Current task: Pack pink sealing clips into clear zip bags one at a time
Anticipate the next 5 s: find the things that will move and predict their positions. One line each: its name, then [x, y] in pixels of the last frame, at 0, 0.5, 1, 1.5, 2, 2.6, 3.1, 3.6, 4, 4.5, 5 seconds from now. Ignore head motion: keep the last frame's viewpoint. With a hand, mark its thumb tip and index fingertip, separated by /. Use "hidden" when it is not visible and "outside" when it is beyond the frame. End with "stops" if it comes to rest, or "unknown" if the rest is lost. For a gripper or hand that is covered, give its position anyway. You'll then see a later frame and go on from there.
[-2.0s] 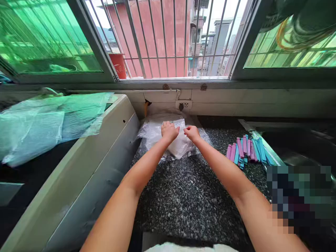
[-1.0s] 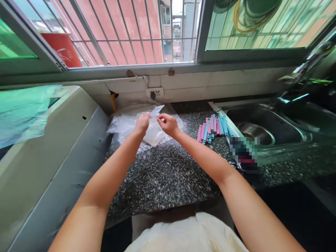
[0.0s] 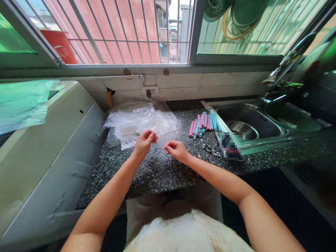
small clear zip bag: [163, 141] [161, 143] [163, 148] stops
left hand: [157, 133]/[155, 137] [156, 138]/[155, 145] [159, 145]/[156, 150] [159, 141]/[159, 141] [166, 142]/[164, 148] [160, 141]/[161, 143] [164, 144]/[164, 147] [164, 143]/[162, 148] [161, 142]/[162, 143] [167, 144]/[166, 147] [166, 144]/[165, 147]
right hand: [163, 147]/[165, 150] [165, 150]/[165, 151] [169, 144]/[170, 146] [169, 145]/[169, 148] [167, 147]/[167, 149] [170, 146]/[169, 147] [168, 145]/[168, 145] stops

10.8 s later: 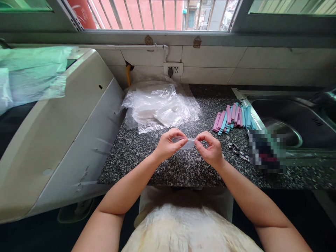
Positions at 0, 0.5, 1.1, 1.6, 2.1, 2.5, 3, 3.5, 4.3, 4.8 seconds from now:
small clear zip bag: [189, 143] [189, 144] [189, 145] [189, 145] [188, 147] [188, 144] [188, 141] [187, 139] [181, 136] [179, 135]
left hand: [187, 139]/[186, 141] [188, 139]/[186, 142] [189, 140]/[187, 142] [189, 140]/[186, 142] [190, 141]/[187, 143] [187, 139]/[185, 141] [184, 136]/[182, 138] [181, 135]/[181, 136] [175, 131]/[174, 133] [174, 129]/[173, 131]
right hand: [196, 140]/[196, 144] [195, 140]/[195, 144] [194, 141]/[195, 145] [193, 141]/[195, 144] [192, 142]/[193, 146] [195, 141]/[195, 145] [195, 137]/[196, 140] [211, 115]/[211, 115] unknown

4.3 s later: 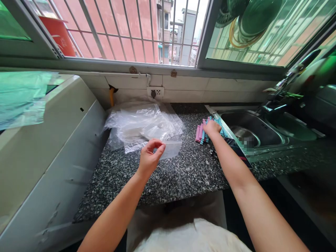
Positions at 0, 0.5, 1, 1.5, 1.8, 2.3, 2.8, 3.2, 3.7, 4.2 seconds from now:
small clear zip bag: [170, 149] [168, 148] [168, 148] [172, 152] [173, 153] [175, 150] [170, 151] [170, 156] [171, 158] [171, 158]
pink sealing clip: hidden [201, 120] [184, 138] [178, 148] [179, 147] [179, 144] [176, 146] [174, 148] stops
left hand: [164, 145]/[164, 147] [163, 143]/[162, 145] [162, 142]/[161, 145] [169, 145]/[167, 147] [170, 146]/[169, 146] [170, 152]/[176, 151] [163, 142]/[168, 147] [166, 142]/[169, 153] [168, 143]/[169, 153] [169, 143]/[170, 153]

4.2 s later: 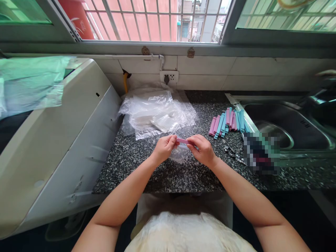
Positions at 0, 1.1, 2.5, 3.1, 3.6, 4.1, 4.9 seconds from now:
right hand: [188, 144]/[186, 142] [189, 144]/[185, 142] [190, 145]/[186, 142] [190, 144]/[186, 141] [190, 144]/[186, 140] [191, 144]/[189, 140] [199, 141]/[199, 139]

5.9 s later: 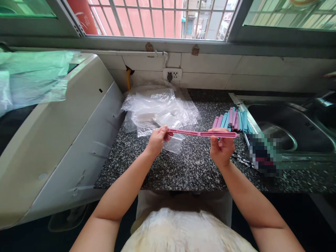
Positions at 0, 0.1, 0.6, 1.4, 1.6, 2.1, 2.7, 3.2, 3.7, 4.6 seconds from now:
small clear zip bag: [174, 142] [174, 142] [173, 142] [174, 144] [174, 144] [176, 141] [183, 145] [185, 144] stops
left hand: [169, 124]/[171, 133] [169, 123]/[171, 133] [168, 123]/[169, 131] [170, 125]/[171, 135] [170, 125]/[172, 135] [175, 130]/[173, 134] [182, 137]/[181, 140] [184, 138]/[183, 141] [185, 139]/[184, 142] [181, 131]/[178, 132]
right hand: [212, 137]/[212, 133] [213, 136]/[212, 132] [215, 136]/[215, 131] [197, 138]/[198, 132] [196, 138]/[197, 135] [201, 133]/[203, 130] [196, 134]/[199, 131] stops

